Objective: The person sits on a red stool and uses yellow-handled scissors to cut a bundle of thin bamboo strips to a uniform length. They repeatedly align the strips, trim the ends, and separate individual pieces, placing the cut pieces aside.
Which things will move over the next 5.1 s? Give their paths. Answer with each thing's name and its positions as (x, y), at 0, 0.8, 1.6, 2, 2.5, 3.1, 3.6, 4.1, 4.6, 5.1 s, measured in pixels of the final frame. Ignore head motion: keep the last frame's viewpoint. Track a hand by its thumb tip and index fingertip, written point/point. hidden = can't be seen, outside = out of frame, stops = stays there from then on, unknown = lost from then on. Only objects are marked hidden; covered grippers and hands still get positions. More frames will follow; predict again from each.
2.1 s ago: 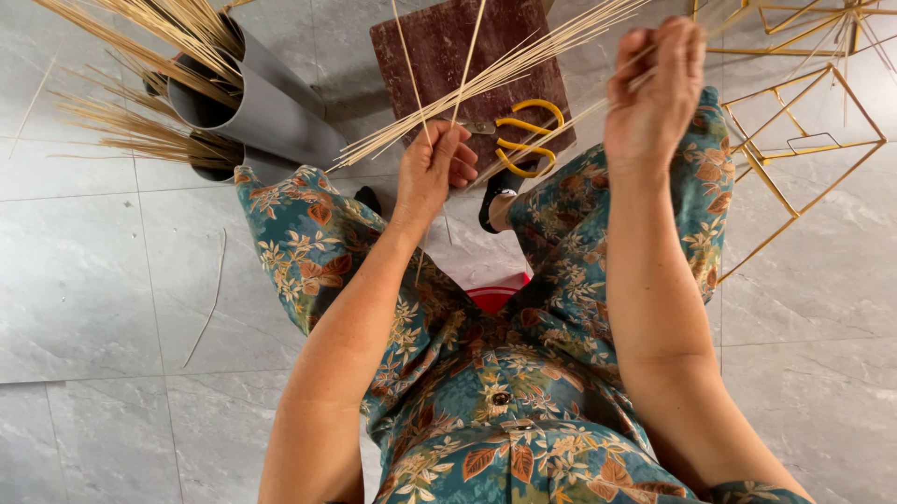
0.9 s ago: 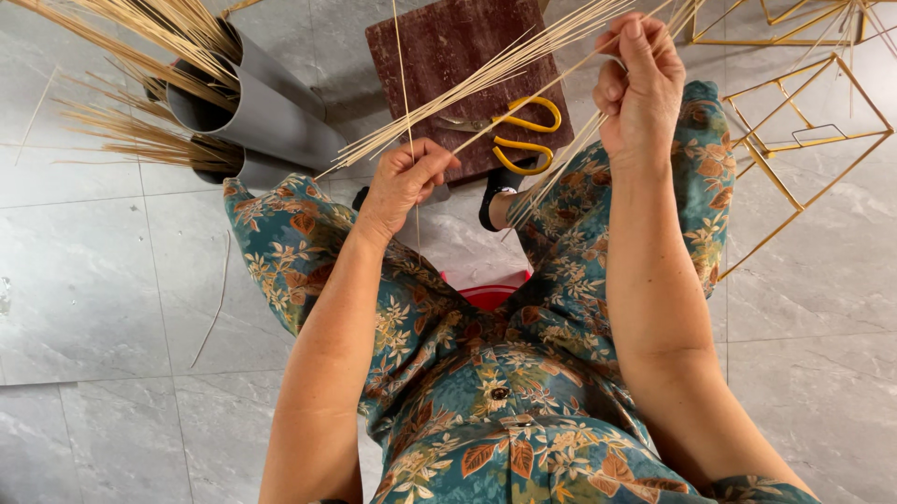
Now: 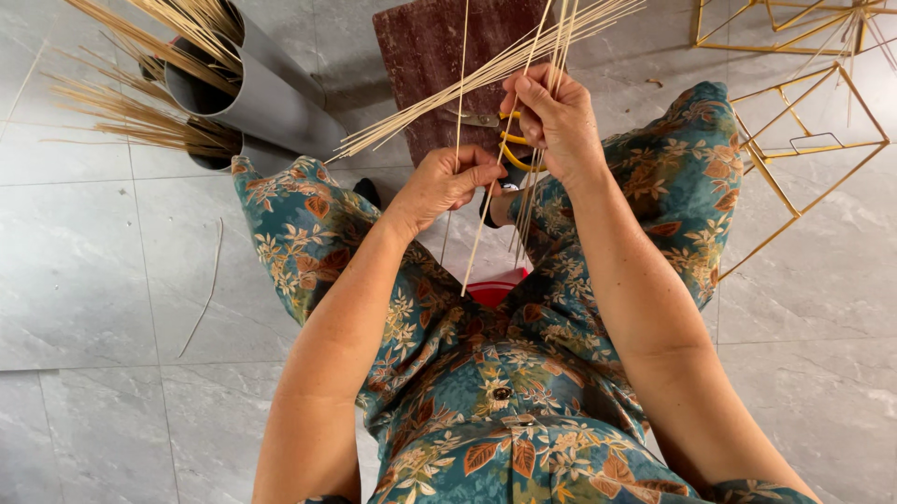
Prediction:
small bundle of thin bamboo strips: (554, 91) (469, 100) (432, 103) (566, 49) (479, 35) (92, 177) (128, 149) (156, 161) (156, 161) hidden
left hand: (497, 167)/(499, 178) (451, 118)/(482, 114) (424, 108)/(454, 118) (405, 102)/(416, 76) (467, 127)/(463, 101) (23, 195)/(43, 189) (127, 142)/(129, 137) (212, 165)/(203, 166) (266, 116)/(253, 105) (429, 118)/(427, 106)
right hand: (524, 76)/(515, 85) (463, 147)/(460, 155) (447, 190)/(443, 180) (507, 88)/(503, 91) (462, 133)/(460, 128) (646, 44)/(636, 47) (635, 56)/(627, 62) (622, 67)/(612, 69) (611, 81)/(602, 75) (533, 169)/(530, 156)

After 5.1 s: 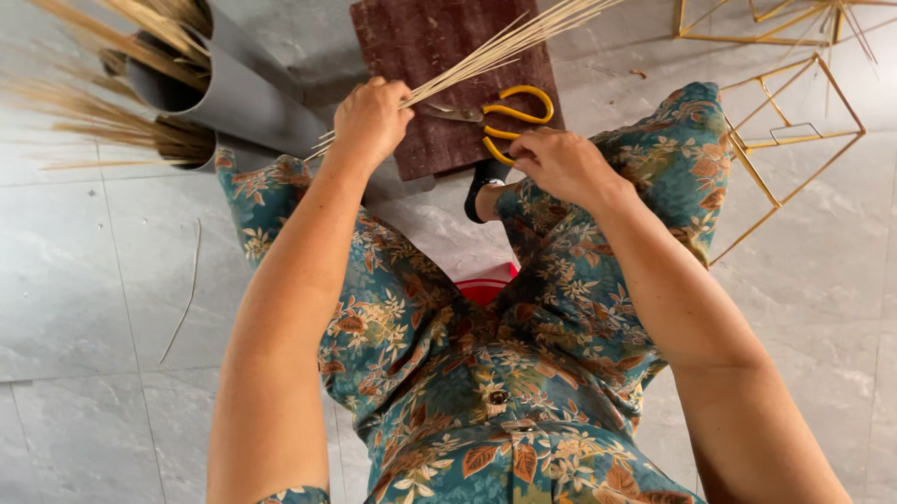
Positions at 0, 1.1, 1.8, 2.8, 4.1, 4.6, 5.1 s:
bundle of long bamboo strips: (469, 67) (453, 63) outside outside outside outside outside
left hand: (409, 110)/(406, 97) (427, 104)/(431, 115) (485, 69)/(498, 81) (463, 13)/outside (436, 36)/(459, 34) (417, 49)/(440, 55) (387, 52)/(409, 64)
right hand: (519, 163)/(516, 149) (542, 164)/(539, 142) outside outside outside outside outside

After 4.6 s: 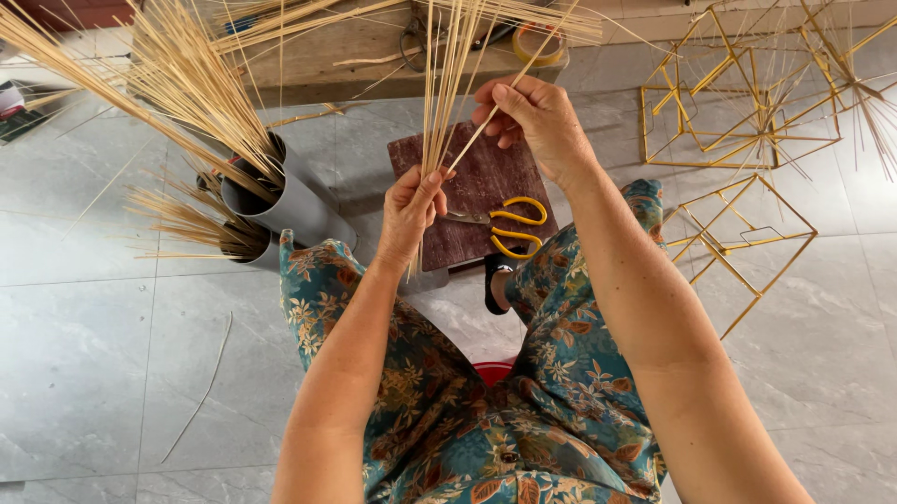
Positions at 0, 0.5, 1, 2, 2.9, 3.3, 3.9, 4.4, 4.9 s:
bundle of long bamboo strips: (442, 98) (420, 106) (460, 111) (492, 132) (467, 128) (466, 137) (449, 133) (448, 130) (440, 127)
sparse bunch of bamboo strips: (513, 85) (600, 112) (593, 113) (612, 107) (606, 101) (615, 113) (587, 104) (551, 102) (554, 99)
left hand: (437, 171)/(453, 175) (414, 173)/(430, 182) (438, 191)/(447, 178) (438, 209)/(448, 200) (423, 205)/(432, 201) (423, 209)/(431, 206) (422, 199)/(434, 197) (421, 197)/(432, 199) (414, 196)/(422, 199)
right hand: (499, 87)/(482, 96) (638, 32)/(605, 41) (602, 34)/(587, 19) (591, 30)/outside (587, 33)/(594, 20) (608, 22)/(600, 46) (552, 60)/(554, 50) (507, 87)/(495, 90) (508, 88)/(497, 97)

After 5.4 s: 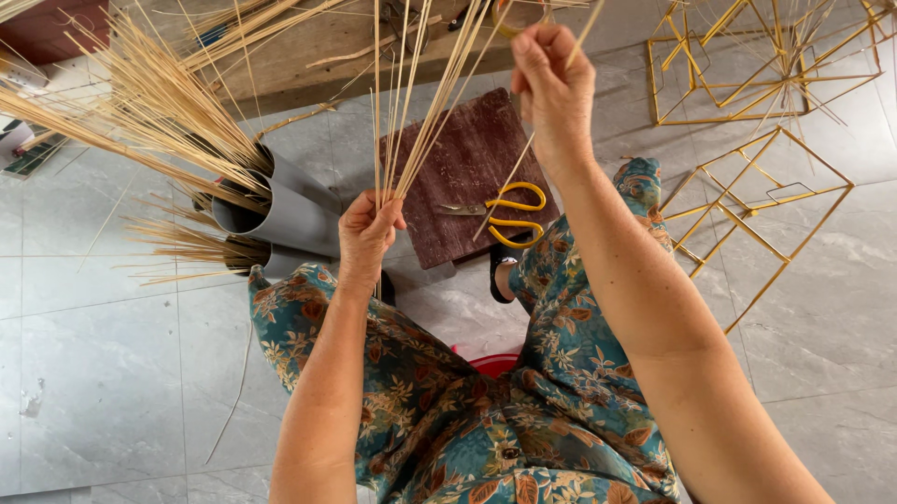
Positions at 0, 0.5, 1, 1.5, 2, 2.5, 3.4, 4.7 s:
bundle of long bamboo strips: (415, 123) (435, 131) (445, 136) (431, 131) (428, 130) (438, 134) (392, 120) (405, 123)
sparse bunch of bamboo strips: (563, 81) (585, 83) (590, 82) (595, 79) (591, 78) (589, 79) (659, 74) (556, 86)
left hand: (397, 199)/(401, 202) (405, 208)/(407, 210) (409, 210)/(410, 210) (402, 207)/(404, 210) (402, 209)/(402, 212) (406, 211)/(404, 214) (371, 204)/(376, 203) (382, 210)/(384, 210)
right hand: (521, 40)/(514, 42) outside/(575, 24) outside/(576, 33) (583, 8)/(578, 22) (575, 7)/(567, 25) (570, 2)/(571, 37) outside/(704, 9) (527, 21)/(514, 33)

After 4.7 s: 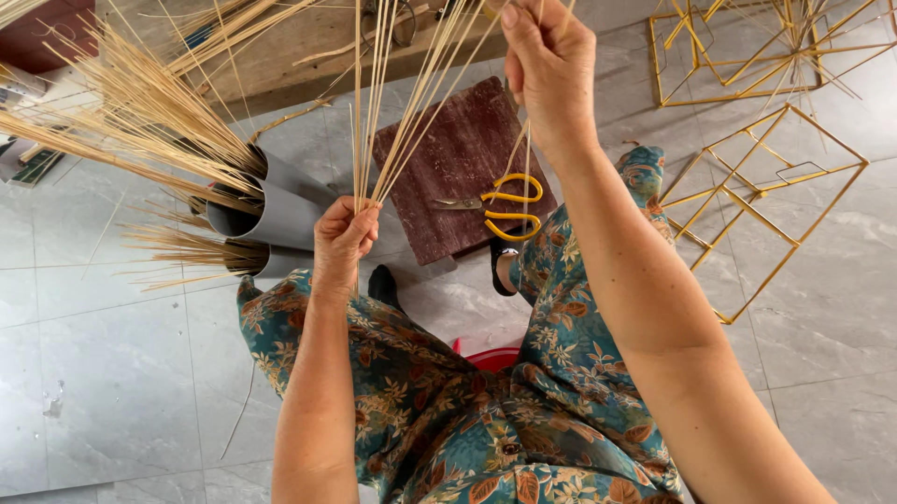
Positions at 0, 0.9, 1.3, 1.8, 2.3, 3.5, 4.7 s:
bundle of long bamboo strips: (392, 119) (362, 115) (332, 110) (410, 119) (429, 123) (405, 118) (413, 124)
sparse bunch of bamboo strips: (542, 77) (632, 66) (748, 55) (553, 82) (534, 86) (476, 102) (455, 113)
left hand: (373, 209)/(375, 209) (356, 204)/(361, 205) (339, 200)/(345, 199) (383, 205)/(390, 206) (391, 207)/(398, 208) (388, 189)/(391, 190) (402, 192)/(402, 185)
right hand: (509, 10)/(496, 23) outside outside (536, 7)/(514, 12) (511, 11)/(501, 34) (425, 82)/(406, 61) (400, 108)/(393, 106)

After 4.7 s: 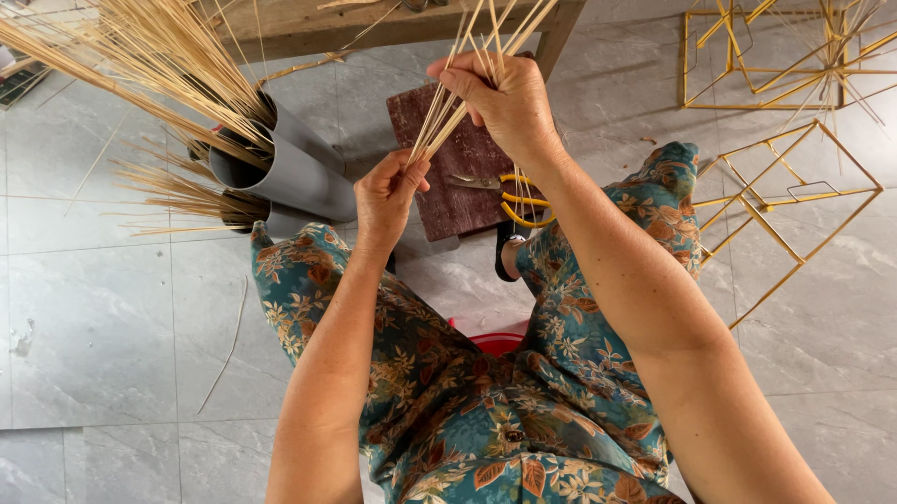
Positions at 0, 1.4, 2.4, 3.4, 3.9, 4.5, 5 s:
bundle of long bamboo strips: (451, 91) (384, 89) (430, 95) (408, 94) (426, 73) (438, 32) (442, 54)
sparse bunch of bamboo strips: (502, 84) (639, 72) (494, 86) (687, 79) (687, 76) (682, 48) (674, 60)
left hand: (426, 162)/(427, 156) (382, 143)/(386, 130) (426, 143)/(429, 129) (405, 132)/(413, 118) (426, 122)/(433, 102) (451, 55)/(454, 30) (452, 63)/(445, 39)
right hand: (444, 71)/(435, 67) outside (443, 72)/(438, 53) outside/(754, 26) outside/(763, 7) outside outside/(736, 13)

